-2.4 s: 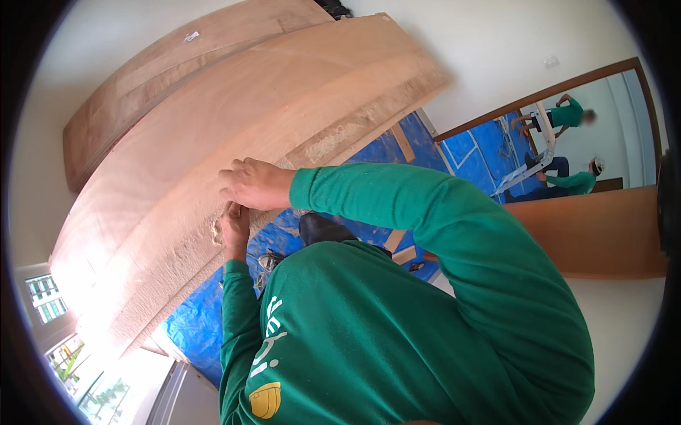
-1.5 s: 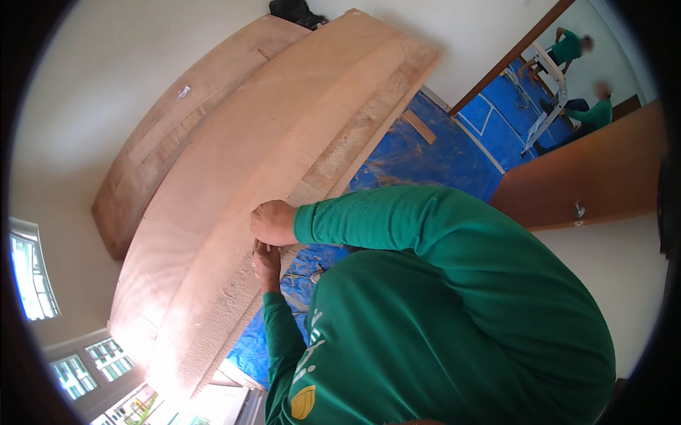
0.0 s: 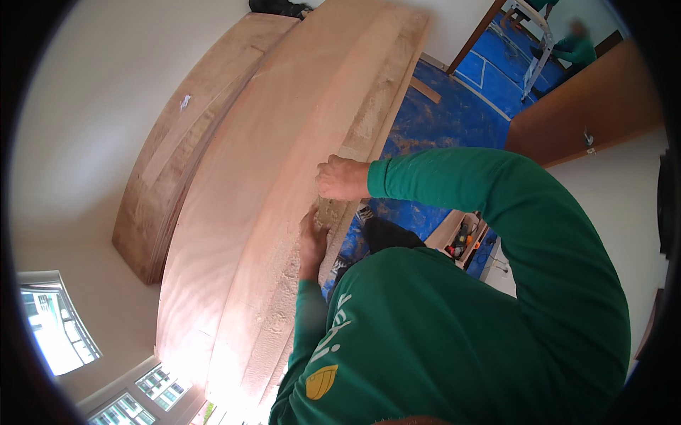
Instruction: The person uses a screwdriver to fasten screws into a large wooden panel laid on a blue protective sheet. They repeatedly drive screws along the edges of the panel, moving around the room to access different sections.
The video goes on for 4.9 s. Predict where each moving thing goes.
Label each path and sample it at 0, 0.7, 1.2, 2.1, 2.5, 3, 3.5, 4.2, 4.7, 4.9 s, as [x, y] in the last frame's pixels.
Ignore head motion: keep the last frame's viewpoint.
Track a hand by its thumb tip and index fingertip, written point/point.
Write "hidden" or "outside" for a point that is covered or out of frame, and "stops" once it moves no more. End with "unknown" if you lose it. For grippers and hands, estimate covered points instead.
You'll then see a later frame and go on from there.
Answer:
screwdriver with black and orange handle: [318, 200] [333, 194] [334, 188] [328, 201] [332, 198] [334, 189] [333, 192] [333, 194] stops
left hand: [327, 226]/[315, 210] [334, 200]/[335, 195] stops
right hand: [329, 192]/[333, 188] [336, 185]/[339, 179] [343, 182]/[341, 174] [329, 197]/[325, 189] [342, 193]/[341, 187] [336, 189]/[337, 169] [337, 184]/[338, 171] [336, 184]/[333, 176] [337, 190]/[343, 177] [329, 195]/[324, 186]

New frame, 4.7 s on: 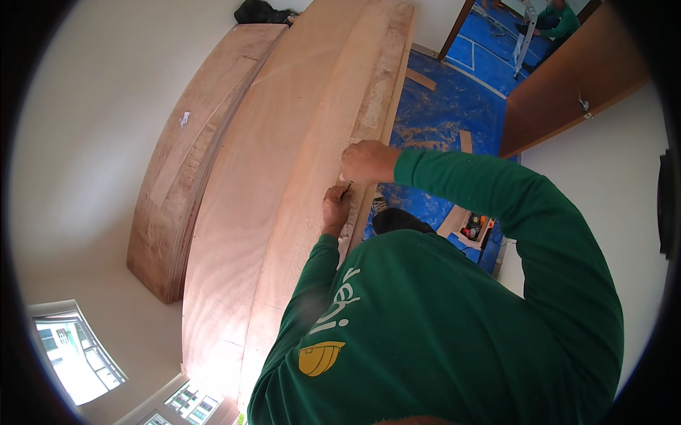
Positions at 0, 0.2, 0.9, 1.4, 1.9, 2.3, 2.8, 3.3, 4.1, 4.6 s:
right hand: [352, 179]/[356, 167] [345, 184]/[340, 176] [347, 182]/[339, 177] [351, 176]/[345, 174] [344, 187]/[346, 186] [347, 165]/[343, 159] [340, 176]/[341, 167] [343, 170]/[344, 162] [350, 180]/[347, 177] [351, 178]/[355, 174]

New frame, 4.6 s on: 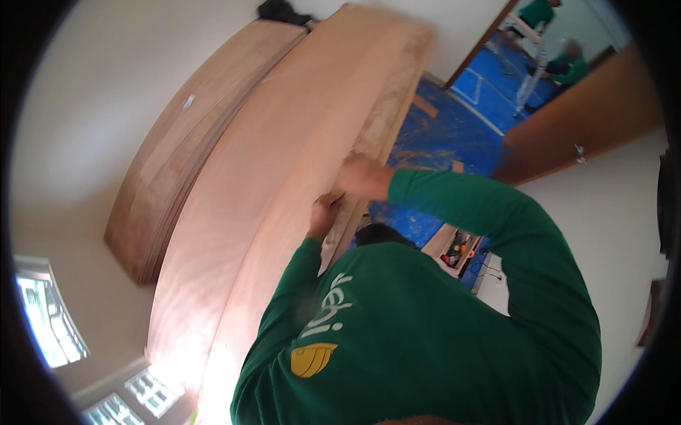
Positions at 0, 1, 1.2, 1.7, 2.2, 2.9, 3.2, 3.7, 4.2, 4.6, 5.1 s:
screwdriver with black and orange handle: [342, 194] [337, 199] [348, 188] [340, 190] [340, 190] [338, 198] [337, 198] [339, 199] [341, 196] [373, 165] [460, 238]
right hand: [348, 187]/[352, 183] [339, 193]/[343, 185] [346, 176]/[354, 169] [339, 179]/[338, 173] [343, 178]/[331, 168] [335, 181]/[334, 174] [341, 188]/[342, 181] [346, 189]/[347, 181] [352, 183]/[350, 176] [390, 173]/[388, 162] [455, 243]/[457, 242]

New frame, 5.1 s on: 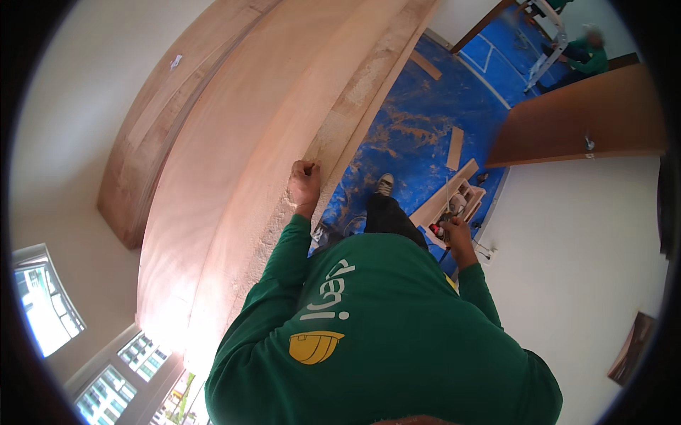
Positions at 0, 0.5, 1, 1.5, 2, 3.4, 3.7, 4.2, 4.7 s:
screwdriver with black and orange handle: [447, 216] [471, 158] [475, 115] [468, 73] [468, 11] outside outside outside hidden
left hand: [318, 164]/[311, 168] [300, 177]/[299, 172] [272, 186]/[273, 191] [333, 57]/[329, 56] [433, 15]/[432, 20] [427, 2]/[428, 4] [426, 5]/[425, 6] [424, 1]/outside [426, 2]/[426, 0]
right hand: [440, 221]/[443, 220] [470, 170]/[471, 167] [476, 123]/[474, 124] [473, 75]/[470, 80] [474, 11]/[474, 11] outside outside outside outside

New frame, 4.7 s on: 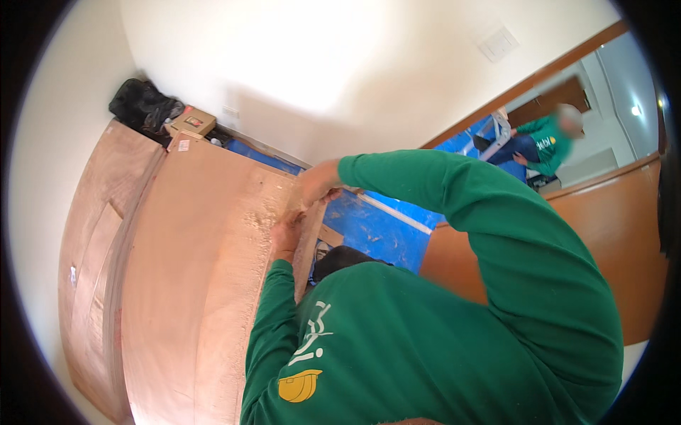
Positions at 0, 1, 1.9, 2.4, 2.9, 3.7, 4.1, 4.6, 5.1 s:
screwdriver with black and orange handle: hidden hidden hidden [271, 207] [254, 203] [261, 199] [267, 188] [274, 193] [271, 194]
left hand: [301, 215]/[301, 210] [293, 215]/[290, 211] [281, 212]/[280, 206] [280, 217]/[277, 207] [278, 214]/[266, 201] [282, 215]/[272, 201] [286, 208]/[284, 202] [287, 207]/[277, 189] [280, 214]/[278, 203]
right hand: [312, 205]/[317, 205] [291, 202]/[295, 196] [260, 200]/[264, 203] [264, 203]/[282, 211] [265, 198]/[272, 206] [267, 204]/[269, 197] [272, 189]/[268, 186] [281, 193]/[281, 195] [263, 208]/[274, 211]

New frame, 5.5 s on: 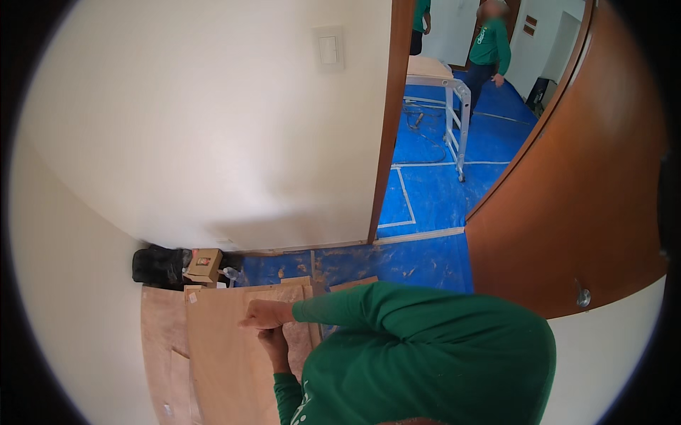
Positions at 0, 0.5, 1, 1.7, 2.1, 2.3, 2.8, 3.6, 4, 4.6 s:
screwdriver with black and orange handle: [255, 317] [253, 319] [258, 318] [261, 318] [267, 321] [277, 325] [276, 320] [274, 313] [273, 318] [265, 306]
right hand: [244, 324]/[259, 324] [239, 323]/[255, 322] [241, 315]/[260, 318] [252, 328]/[250, 321] [245, 326]/[260, 326] [253, 328]/[267, 327] [245, 322]/[254, 316] [276, 310]/[269, 310] [275, 315]/[269, 317] [266, 318]/[271, 301]

